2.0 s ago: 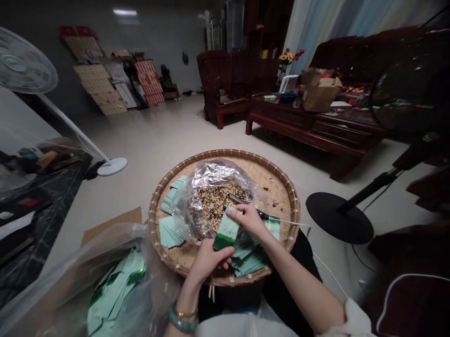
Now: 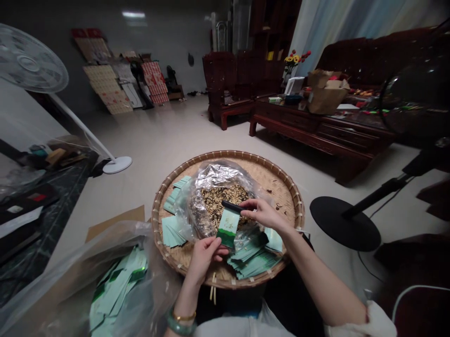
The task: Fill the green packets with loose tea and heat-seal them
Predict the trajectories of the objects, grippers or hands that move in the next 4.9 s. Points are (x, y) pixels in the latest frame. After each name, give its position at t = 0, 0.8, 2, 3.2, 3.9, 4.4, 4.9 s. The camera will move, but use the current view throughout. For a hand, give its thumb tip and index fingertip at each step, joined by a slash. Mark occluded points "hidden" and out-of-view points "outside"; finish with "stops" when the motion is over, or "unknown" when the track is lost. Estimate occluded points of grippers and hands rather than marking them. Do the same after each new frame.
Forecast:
green tea packet: (228, 227) (222, 225) (224, 228) (213, 220) (123, 315) stops
green tea packet: hidden hidden hidden hidden (245, 252) (241, 248) (231, 237)
left hand: (224, 238)/(225, 244) (219, 239)/(219, 243) (220, 240)/(221, 244) (208, 240)/(210, 245) (207, 242)/(207, 235) (234, 249)/(238, 248) (226, 237)/(228, 233)
right hand: (241, 213)/(238, 209) (239, 215)/(236, 209) (238, 216)/(237, 211) (243, 197)/(233, 207) (239, 253)/(241, 258) (243, 243)/(241, 245) (239, 231)/(230, 215)

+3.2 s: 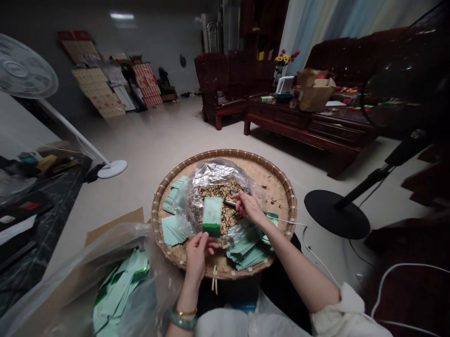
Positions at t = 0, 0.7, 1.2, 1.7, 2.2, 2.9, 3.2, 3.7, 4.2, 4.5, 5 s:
green tea packet: (212, 216) (130, 309) stops
green tea packet: hidden (243, 244) (239, 240) (230, 230) (227, 235) (218, 233) (219, 236) (216, 233) (210, 230) stops
left hand: (208, 234)/(210, 239) (206, 236)/(206, 230) (232, 241)/(236, 240) (224, 230)/(226, 227) (221, 237)/(224, 234) (211, 237)/(217, 227) (207, 235)/(212, 229) (217, 239)/(215, 223) (212, 237)/(206, 226) stops
right hand: (239, 192)/(231, 203) (238, 245)/(240, 250) (240, 234)/(239, 237) (236, 224)/(227, 209) (231, 226)/(228, 227) (224, 239)/(220, 236) (228, 228)/(222, 239) (218, 227)/(221, 237) (224, 226)/(211, 205) (218, 220)/(209, 214) (219, 219)/(213, 214)

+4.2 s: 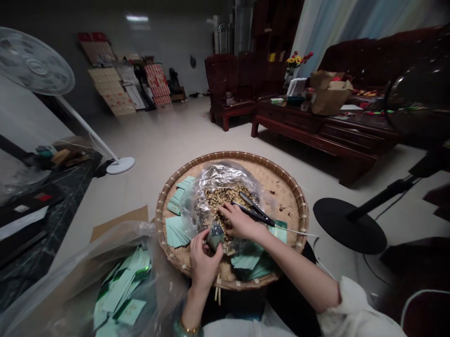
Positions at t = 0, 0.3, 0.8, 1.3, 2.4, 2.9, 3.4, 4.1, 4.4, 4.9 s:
green tea packet: (215, 236) (214, 236) (213, 236) (214, 233) (225, 216) (224, 217) (223, 219) (224, 221) stops
left hand: (217, 243)/(211, 231) (216, 243)/(209, 231) (216, 243)/(209, 231) (216, 240)/(210, 228) (226, 222)/(221, 210) (225, 222)/(220, 210) (225, 224)/(220, 213) (225, 231)/(221, 224) (227, 235)/(223, 244) (229, 236)/(225, 245)
right hand: (229, 232)/(217, 209) (224, 225)/(214, 218) (225, 224)/(218, 219) (227, 220)/(220, 216) (237, 205)/(227, 208) (233, 204)/(222, 203) (225, 203)/(222, 204) (231, 210)/(230, 210) (235, 210)/(235, 211) (233, 210)/(241, 217)

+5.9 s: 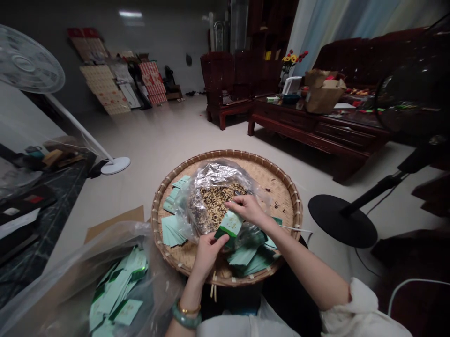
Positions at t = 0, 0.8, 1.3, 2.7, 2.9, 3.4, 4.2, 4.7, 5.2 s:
green tea packet: (229, 227) (227, 229) (218, 229) (222, 231) (222, 229) (226, 232) (226, 231) (227, 231) (223, 228)
left hand: (228, 235)/(225, 244) (237, 231)/(235, 231) (228, 229)/(226, 225) (222, 240)/(223, 248) (222, 239)/(223, 246) (225, 240)/(226, 247) (226, 240)/(226, 247) (225, 240)/(225, 247) (222, 239)/(222, 246)
right hand: (224, 203)/(240, 211) (220, 203)/(231, 212) (244, 213)/(242, 198) (239, 215)/(234, 209) (240, 214)/(237, 206) (238, 218)/(234, 217) (242, 215)/(236, 210) (243, 215)/(237, 210) (246, 211)/(242, 203)

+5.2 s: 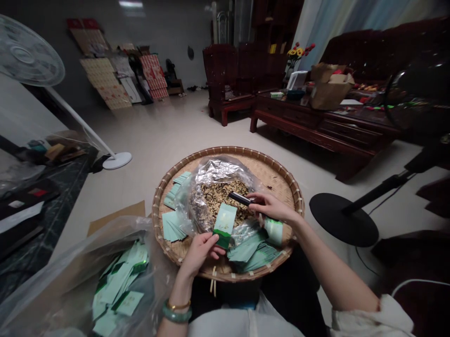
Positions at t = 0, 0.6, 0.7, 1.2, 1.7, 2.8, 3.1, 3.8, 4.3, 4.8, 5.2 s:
green tea packet: (224, 226) (231, 234) (230, 233) (97, 317) (97, 317) (97, 317) (97, 317) (97, 317) (97, 317) hidden hidden
green tea packet: hidden hidden hidden (237, 243) (233, 226) (225, 229) (226, 235) (225, 230) (216, 227) (211, 226) (209, 226)
left hand: (223, 235)/(223, 243) (230, 239)/(228, 249) (228, 239)/(227, 247) (193, 229)/(192, 218) (231, 235)/(230, 248) (220, 232)/(220, 230) (214, 232)/(221, 225) (224, 238)/(222, 220) (216, 234)/(213, 221) (212, 233)/(204, 221) (211, 234)/(203, 222)
right hand: (248, 208)/(243, 200) (227, 209)/(236, 215) (229, 205)/(236, 213) (240, 253)/(243, 249) (238, 221)/(231, 203) (238, 226)/(237, 228) (232, 234)/(225, 239) (226, 225)/(228, 233) (225, 202)/(221, 209) (207, 202)/(200, 187) (210, 202)/(204, 196)

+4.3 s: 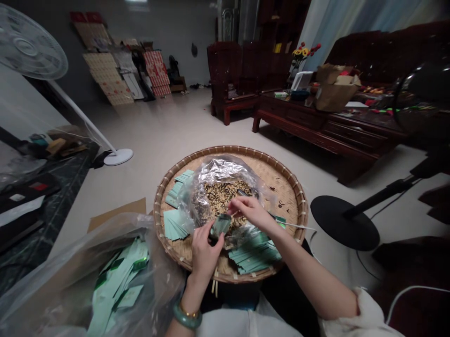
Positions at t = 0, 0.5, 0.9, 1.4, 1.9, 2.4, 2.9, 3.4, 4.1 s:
green tea packet: (219, 227) (214, 226) (213, 226) (213, 227) (214, 227) (216, 220) (221, 217) (222, 216) (214, 220)
left hand: (219, 234)/(216, 221) (216, 233)/(207, 221) (214, 234)/(206, 222) (215, 234)/(206, 222) (216, 233)/(207, 221) (218, 227)/(209, 212) (220, 224)/(213, 208) (222, 223)/(216, 206) (215, 224)/(206, 211)
right hand: (230, 202)/(225, 209) (210, 202)/(203, 186) (213, 201)/(207, 196) (217, 201)/(212, 196) (223, 208)/(215, 202) (224, 205)/(223, 198) (232, 205)/(226, 197) (237, 206)/(223, 205) (238, 221)/(233, 221)

